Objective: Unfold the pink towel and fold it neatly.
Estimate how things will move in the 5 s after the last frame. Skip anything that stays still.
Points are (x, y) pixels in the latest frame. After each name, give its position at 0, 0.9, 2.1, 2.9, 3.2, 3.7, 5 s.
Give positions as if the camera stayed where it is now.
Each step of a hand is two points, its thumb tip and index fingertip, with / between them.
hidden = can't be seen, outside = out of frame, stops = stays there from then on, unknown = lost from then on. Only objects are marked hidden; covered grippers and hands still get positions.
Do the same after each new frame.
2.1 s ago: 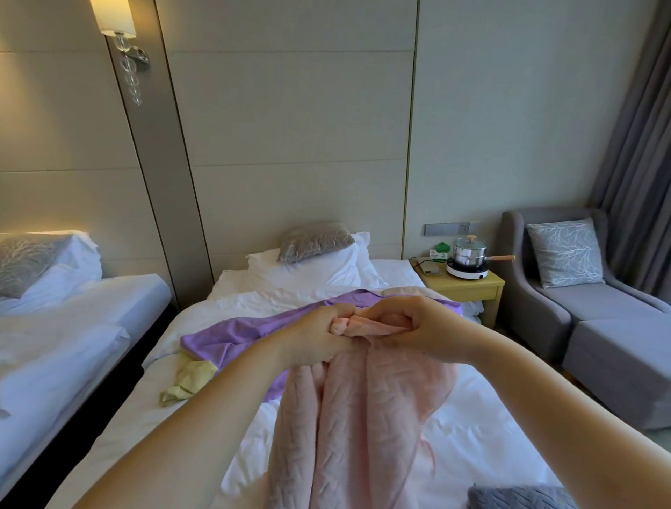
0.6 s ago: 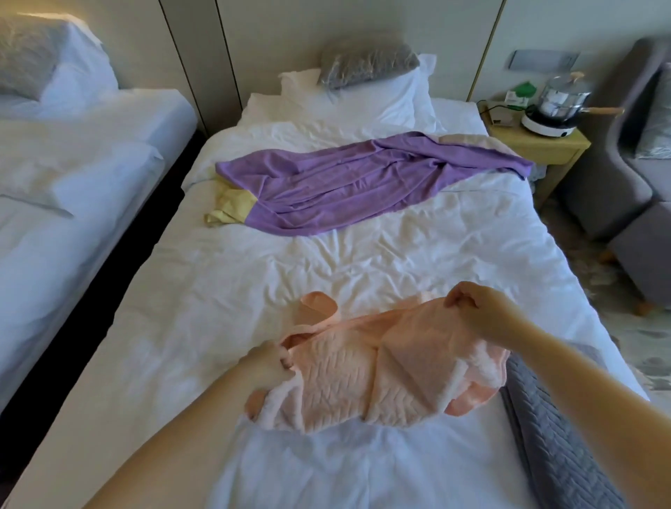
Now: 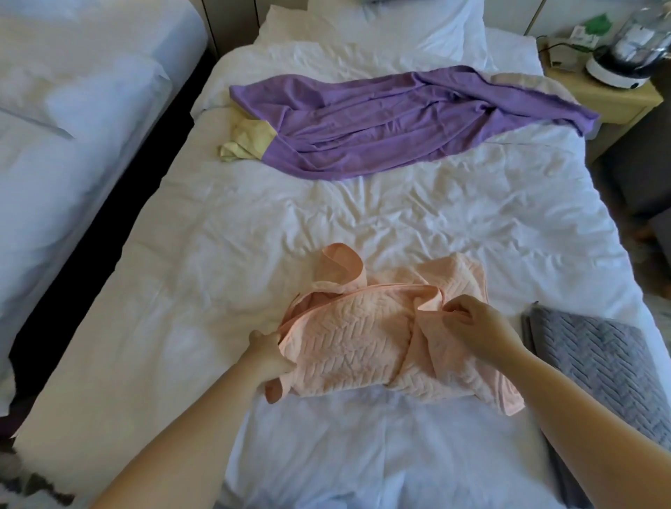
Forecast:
pink towel: (386, 336) (429, 167) (399, 159) (441, 124) (418, 159) (394, 188) (434, 124)
left hand: (297, 365)/(279, 333) outside outside outside outside outside outside
right hand: (450, 313)/(438, 312) outside (598, 141)/(596, 93) unknown

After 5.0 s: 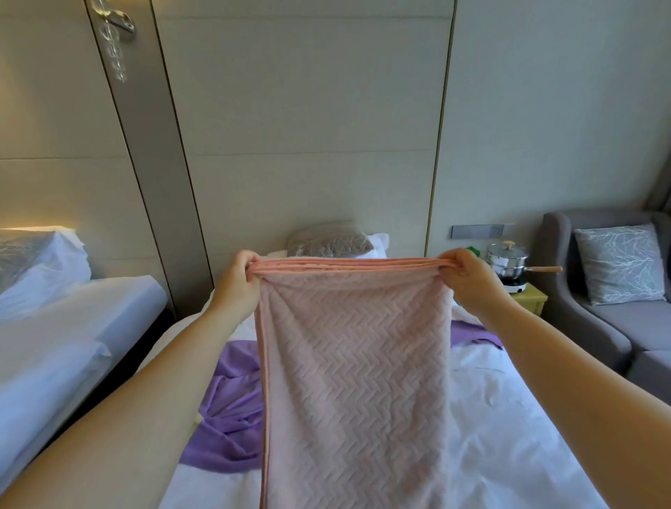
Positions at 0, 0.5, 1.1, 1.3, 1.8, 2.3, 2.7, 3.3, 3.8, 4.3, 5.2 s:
pink towel: (354, 399) (342, 315) outside outside outside outside outside outside outside outside outside
left hand: (251, 271)/(262, 262) (235, 285)/(245, 277) outside outside unknown
right hand: (445, 268)/(435, 261) (460, 293)/(456, 282) outside outside unknown

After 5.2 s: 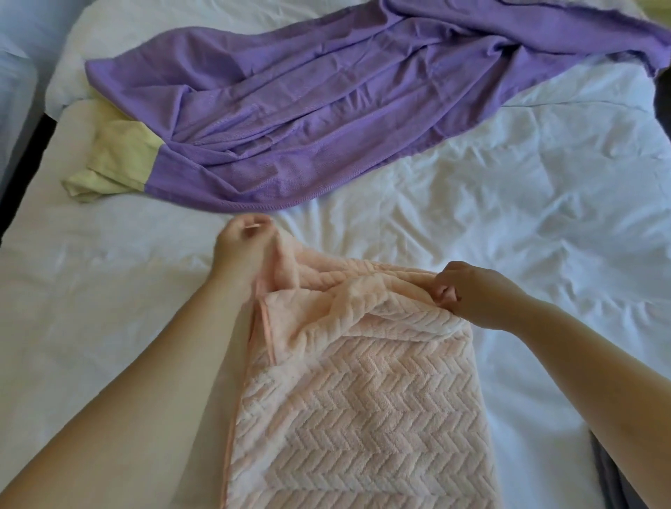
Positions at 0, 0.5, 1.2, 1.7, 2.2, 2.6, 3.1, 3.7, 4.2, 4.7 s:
pink towel: (362, 399) (360, 397) (363, 406) (362, 403) (358, 393) (357, 382) (356, 378) (357, 389) (365, 393) (375, 399)
left hand: (270, 226)/(269, 222) (297, 276)/(247, 267) (257, 273)/(262, 293) (284, 292)/(265, 280) (258, 260)/(246, 255) (245, 220)/(260, 227) (279, 253)/(276, 244) (341, 270)/(334, 274) (371, 291)/(376, 292) (415, 298)/(393, 313)
right hand: (442, 298)/(436, 303) (416, 288)/(415, 290) (389, 326)/(390, 284) (316, 318)/(313, 317) (316, 318)/(316, 318) (323, 288)/(321, 290) (323, 257)/(329, 252) (433, 284)/(435, 283) (439, 267)/(435, 277) (429, 312)/(422, 313)

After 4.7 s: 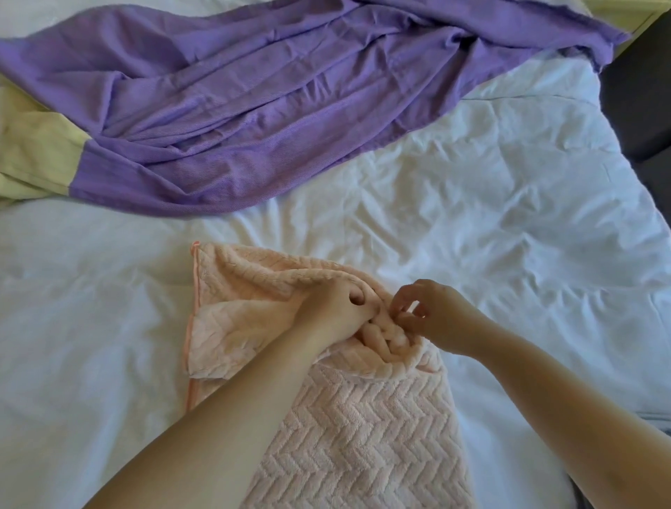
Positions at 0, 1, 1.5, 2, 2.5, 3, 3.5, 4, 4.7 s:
pink towel: (346, 409) (339, 402) (342, 397) (341, 401) (325, 393) (329, 390) (333, 385) (334, 390) (337, 378)
left hand: (383, 302)/(361, 319) (379, 318)/(368, 295) (369, 337)/(367, 320) (367, 336)/(366, 314) (318, 275)/(304, 271) (288, 250)/(276, 247) (260, 253)/(254, 249) (288, 286)/(275, 276) (235, 249)/(229, 248)
right hand: (397, 316)/(390, 318) (427, 215)/(423, 224) (409, 274)/(393, 259) (409, 288)/(401, 283) (413, 222)/(407, 232) (408, 233)/(413, 240) (388, 228)/(386, 234) (395, 253)/(407, 237) (403, 242)/(406, 234)

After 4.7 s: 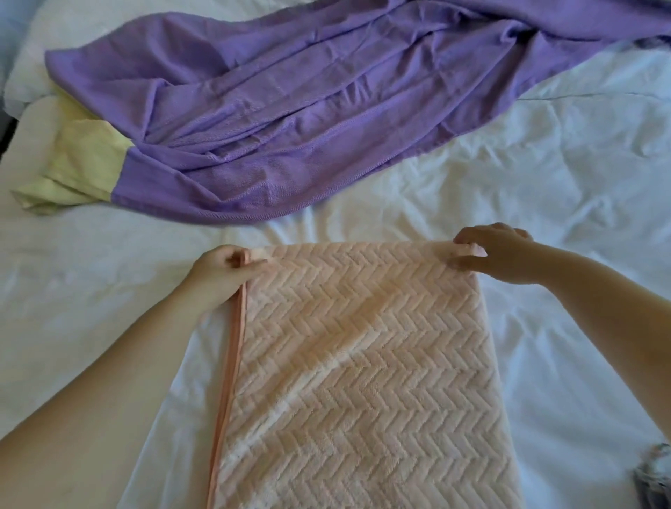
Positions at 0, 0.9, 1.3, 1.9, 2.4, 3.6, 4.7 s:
pink towel: (365, 394) (359, 402) (359, 402) (359, 402) (359, 402) (355, 433) (366, 433)
left hand: (269, 260)/(262, 259) (301, 317)/(291, 283) (314, 385)/(306, 345) outside outside outside outside
right hand: (449, 258)/(452, 249) (430, 296)/(442, 259) (401, 367)/(409, 325) outside outside outside outside

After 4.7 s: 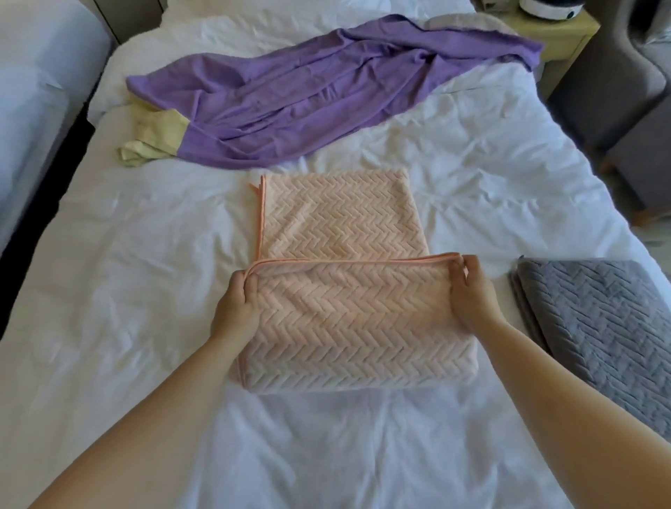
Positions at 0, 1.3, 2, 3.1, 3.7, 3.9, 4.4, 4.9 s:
pink towel: (351, 289) (348, 276) (346, 283) (349, 254) (350, 233) (350, 233) (349, 251) (366, 295)
left hand: (251, 273)/(255, 278) (305, 309)/(295, 280) (260, 379)/(285, 335) (268, 234)/(263, 235) (299, 222)/(286, 201) (332, 238)/(327, 211) (282, 260)/(256, 260) (277, 282)/(267, 295)
right hand: (457, 256)/(452, 267) (400, 292)/(409, 264) (433, 370)/(423, 335) (423, 232)/(427, 234) (409, 215)/(428, 194) (367, 235)/(367, 211) (416, 243)/(427, 249) (451, 284)/(452, 305)

